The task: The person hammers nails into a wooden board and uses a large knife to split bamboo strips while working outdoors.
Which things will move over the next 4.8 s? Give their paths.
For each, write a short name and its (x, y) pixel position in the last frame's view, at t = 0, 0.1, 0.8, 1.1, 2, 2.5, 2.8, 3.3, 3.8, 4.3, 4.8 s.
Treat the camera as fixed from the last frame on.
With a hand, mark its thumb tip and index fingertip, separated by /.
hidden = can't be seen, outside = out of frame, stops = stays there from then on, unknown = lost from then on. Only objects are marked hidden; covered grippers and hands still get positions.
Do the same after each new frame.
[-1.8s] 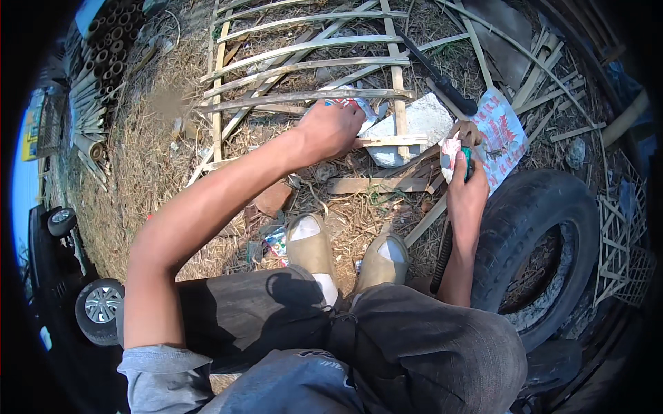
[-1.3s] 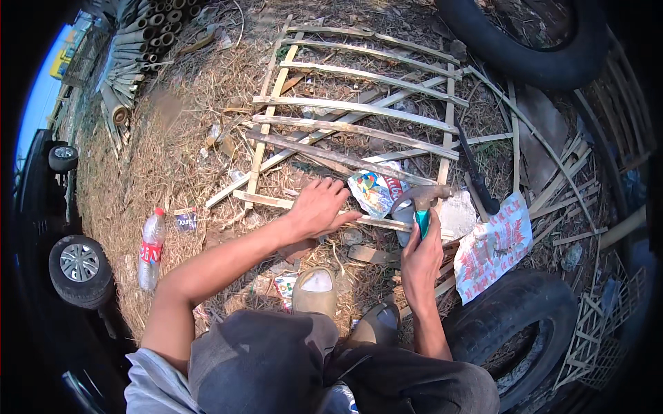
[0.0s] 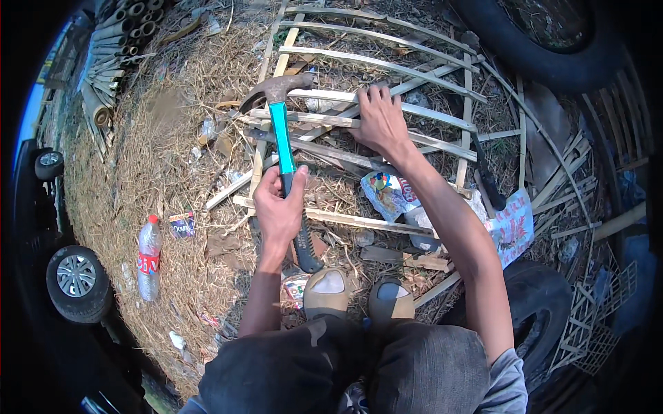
claw hammer with teal and black handle: (285, 160) (267, 163) (241, 179) (244, 190) (237, 243) (234, 248) (231, 249) (243, 234) (277, 233) (288, 226) (304, 196)
bamboo slat frame: (368, 103) (378, 100) (395, 133) (386, 128) (335, 97) (340, 94) (340, 94) (340, 94) (340, 94) (340, 94) (322, 105)
left hand: (305, 170)/(299, 177) (285, 173)/(280, 180) (249, 195)/(248, 196) (247, 208)/(246, 210) (251, 263)/(239, 260) (246, 263)/(241, 263) (241, 257)/(241, 262) (251, 249)/(246, 253) (277, 251)/(271, 253) (293, 239)/(288, 250) (380, 194)/(359, 180)
right hand: (353, 125)/(369, 95) (361, 119)/(373, 90) (367, 107)/(406, 98) (369, 120)/(399, 101) (336, 126)/(336, 91) (456, 89)/(457, 85) (464, 79)/(468, 71) (476, 81)/(471, 70) (508, 81)/(504, 74) (436, 105)/(442, 98) (397, 128)/(408, 118)

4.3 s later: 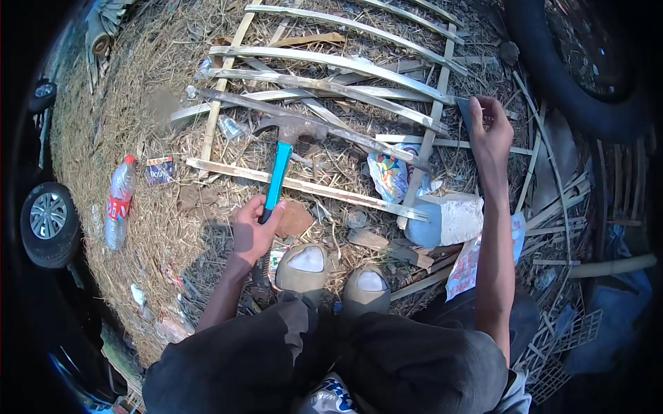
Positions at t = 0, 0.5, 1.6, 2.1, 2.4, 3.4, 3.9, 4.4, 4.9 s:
claw hammer with teal and black handle: (276, 189) (300, 159) (255, 159) stops
bamboo slat frame: (334, 64) (348, 70) (364, 31) (373, 56) stops
large black-handled machete: (467, 119) (467, 119) (467, 119) (467, 119) (467, 119) (487, 177) (534, 199) (564, 257) (486, 267)
long bamboo strip: (347, 92) (347, 92) (442, 89) (512, 106) (495, 119) (523, 152) (566, 217) (607, 208) (565, 71)
left hand: (280, 205)/(272, 216) (388, 178)/(369, 157) (398, 118)/(333, 105) (423, 141)/(376, 134) (507, 161)/(518, 120) (550, 204)/(534, 180) (586, 318)/(585, 282) unknown
right hand: (467, 102)/(474, 97) (422, 113)/(434, 106) (531, 115)/(536, 108) (577, 192)/(573, 196) (545, 206)/(544, 218) (488, 195)/(497, 189) (524, 241)/(528, 240) (534, 271)/(510, 262) (479, 277)/(446, 286)

